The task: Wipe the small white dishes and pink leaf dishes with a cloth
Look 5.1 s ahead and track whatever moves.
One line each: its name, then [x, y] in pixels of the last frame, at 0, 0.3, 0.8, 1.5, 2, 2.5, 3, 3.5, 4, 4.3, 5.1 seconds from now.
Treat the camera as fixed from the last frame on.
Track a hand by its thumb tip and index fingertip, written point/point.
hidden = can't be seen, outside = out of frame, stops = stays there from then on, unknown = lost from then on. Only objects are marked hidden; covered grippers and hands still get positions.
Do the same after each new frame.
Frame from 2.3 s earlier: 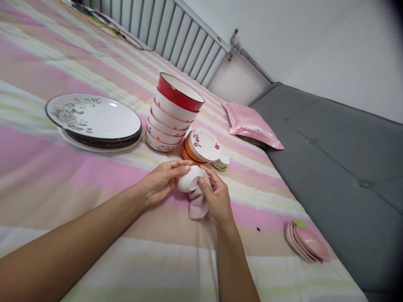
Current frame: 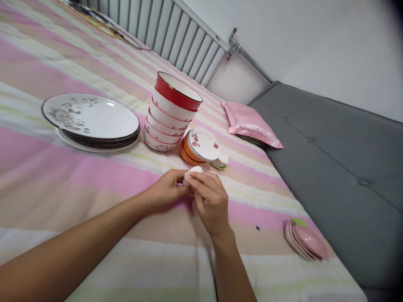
small white dish: [192, 174] [196, 182] [195, 182] [192, 174] [187, 170] [178, 182] [156, 199] [171, 189] [220, 146] [203, 154] [193, 160]
pale pink cloth: [195, 201] [200, 205] [199, 205] [196, 198] [184, 184] [201, 196] [213, 200] [222, 192] [270, 148] [227, 162] [215, 164]
left hand: [197, 189]/[197, 190] [199, 193]/[200, 192] [199, 194]/[201, 193] [194, 193]/[201, 186] [188, 168]/[192, 166] [185, 183]/[185, 176] [163, 219]/[164, 196] [177, 204]/[177, 186] [228, 158]/[223, 147] [206, 165]/[203, 155] [202, 166]/[199, 166]
right hand: [196, 185]/[183, 176] [210, 178]/[203, 168] [208, 179]/[199, 169] [196, 186]/[183, 181] [192, 189]/[178, 190] [214, 198]/[214, 187] [200, 209]/[197, 196] [206, 201]/[204, 190] [275, 148]/[279, 137] [237, 154]/[239, 146] [207, 155]/[204, 149]

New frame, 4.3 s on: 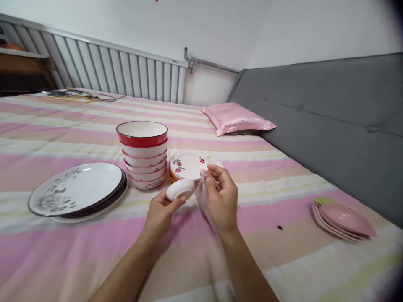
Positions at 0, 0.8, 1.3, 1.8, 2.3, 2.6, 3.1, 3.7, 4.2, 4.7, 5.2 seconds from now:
small white dish: [181, 190] [176, 197] [180, 192] [180, 193] [182, 198] [182, 195] [180, 194] [179, 192] [179, 193] [175, 189] [173, 188]
pale pink cloth: [202, 191] [194, 197] [198, 208] [198, 209] [198, 215] [198, 212] [190, 202] [195, 211] [191, 201] [194, 213] [193, 215]
left hand: [186, 200]/[182, 189] [186, 200]/[185, 200] [186, 198]/[183, 190] [186, 198]/[185, 190] [190, 205]/[188, 204] [188, 202]/[185, 198] [185, 204]/[181, 206] [186, 201]/[182, 197] [186, 204]/[180, 204] [182, 196]/[180, 188] [173, 191]/[176, 183]
right hand: [209, 179]/[208, 169] [184, 189]/[179, 185] [195, 180]/[191, 178] [193, 181]/[185, 182] [191, 188]/[185, 183] [196, 183]/[193, 180] [179, 197]/[171, 193] [193, 183]/[189, 179] [179, 195]/[172, 189] [188, 186]/[186, 180] [185, 190]/[185, 184]

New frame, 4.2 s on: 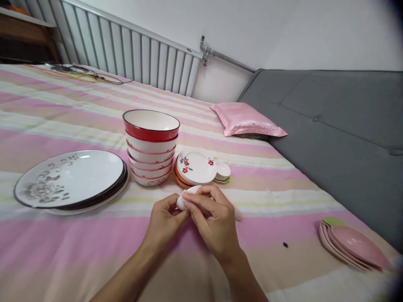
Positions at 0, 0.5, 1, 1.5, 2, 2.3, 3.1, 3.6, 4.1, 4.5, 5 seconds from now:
small white dish: [188, 196] [185, 192] [183, 190] [189, 197] [190, 188] [190, 190] [195, 190] [199, 198] [206, 202] [205, 211] [201, 217]
pale pink cloth: [205, 211] [207, 225] [205, 227] [209, 227] [205, 215] [207, 232] [206, 232] [209, 232] [214, 229] [215, 235] [213, 238]
left hand: [196, 210]/[189, 209] [194, 202]/[190, 190] [184, 195]/[186, 185] [181, 192]/[188, 187] [181, 194]/[185, 188] [181, 194]/[186, 185] [193, 203]/[204, 192] [199, 209]/[210, 209] [203, 217]/[213, 225] [204, 218]/[210, 229] [201, 212]/[209, 220]
right hand: [191, 202]/[184, 194] [202, 191]/[199, 184] [198, 195]/[197, 188] [205, 191]/[200, 185] [192, 203]/[183, 197] [199, 204]/[189, 199] [199, 203]/[191, 198] [206, 196]/[200, 189] [217, 187]/[214, 182] [210, 195]/[202, 191] [203, 207]/[191, 202]

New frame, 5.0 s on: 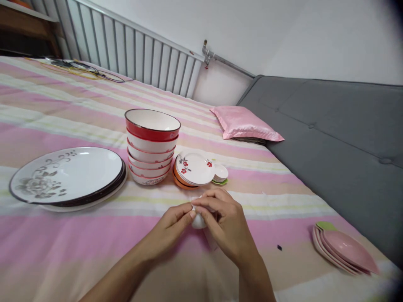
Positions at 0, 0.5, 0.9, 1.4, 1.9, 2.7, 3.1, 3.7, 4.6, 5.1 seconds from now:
small white dish: [199, 217] [197, 214] [196, 218] [196, 208] [193, 211] [197, 211] [196, 214] [196, 205] [191, 202] [189, 205]
pale pink cloth: [210, 237] [209, 238] [208, 239] [209, 233] [207, 238] [209, 236] [208, 238] [209, 233] [205, 231] [205, 234]
left hand: [199, 212]/[206, 220] [194, 206]/[202, 215] [196, 207]/[201, 220] [202, 221]/[206, 203] [203, 224]/[209, 210] [204, 223]/[208, 209] [205, 225]/[210, 215] [205, 223]/[202, 202] [199, 211]/[198, 196] [198, 214]/[198, 210]
right hand: [201, 207]/[190, 202] [207, 197]/[200, 192] [200, 205]/[191, 200] [209, 195]/[202, 189] [202, 204]/[191, 198] [207, 197]/[200, 192] [202, 203]/[192, 199] [210, 189]/[204, 189] [205, 193]/[201, 191] [200, 196]/[194, 192]

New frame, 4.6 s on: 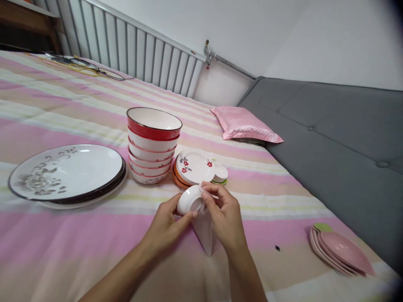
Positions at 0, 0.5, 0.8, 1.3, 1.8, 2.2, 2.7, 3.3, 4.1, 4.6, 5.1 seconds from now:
small white dish: [191, 201] [189, 204] [188, 203] [190, 206] [188, 194] [191, 199] [190, 201] [191, 204] [200, 207] [194, 198] [197, 202]
pale pink cloth: [205, 230] [205, 233] [203, 223] [205, 233] [203, 225] [211, 217] [209, 217] [201, 228] [210, 235] [206, 225] [210, 224]
left hand: [199, 210]/[198, 195] [198, 214]/[198, 209] [192, 215]/[195, 215] [198, 218]/[199, 215] [194, 205]/[193, 194] [196, 209]/[198, 196] [197, 210]/[198, 194] [200, 213]/[201, 192] [206, 219]/[195, 219] [199, 208]/[196, 199] [202, 213]/[198, 206]
right hand: [205, 192]/[201, 191] [201, 196]/[194, 192] [191, 208]/[181, 202] [200, 196]/[194, 189] [207, 191]/[203, 186] [218, 185]/[217, 178] [206, 195]/[201, 185] [204, 191]/[198, 203] [220, 186]/[200, 198] [216, 188]/[202, 181] [216, 186]/[213, 186]

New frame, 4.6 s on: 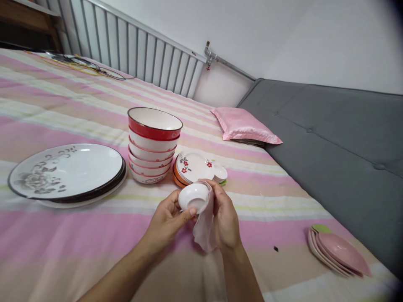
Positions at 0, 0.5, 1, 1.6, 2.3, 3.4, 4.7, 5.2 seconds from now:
small white dish: [194, 198] [197, 203] [192, 196] [189, 192] [189, 190] [189, 189] [189, 190] [190, 196]
pale pink cloth: [205, 225] [209, 224] [210, 225] [206, 225] [202, 220] [202, 215] [203, 214] [203, 223]
left hand: [199, 208]/[196, 199] [202, 213]/[198, 207] [193, 205]/[193, 191] [189, 198]/[189, 185] [189, 197]/[193, 186] [188, 196]/[195, 184] [191, 200]/[192, 184] [188, 207]/[192, 194]
right hand: [216, 189]/[202, 181] [215, 186]/[213, 187] [215, 192]/[203, 182] [203, 200]/[205, 190] [198, 195]/[196, 193] [202, 204]/[196, 190] [202, 195]/[199, 189] [200, 202]/[198, 196]

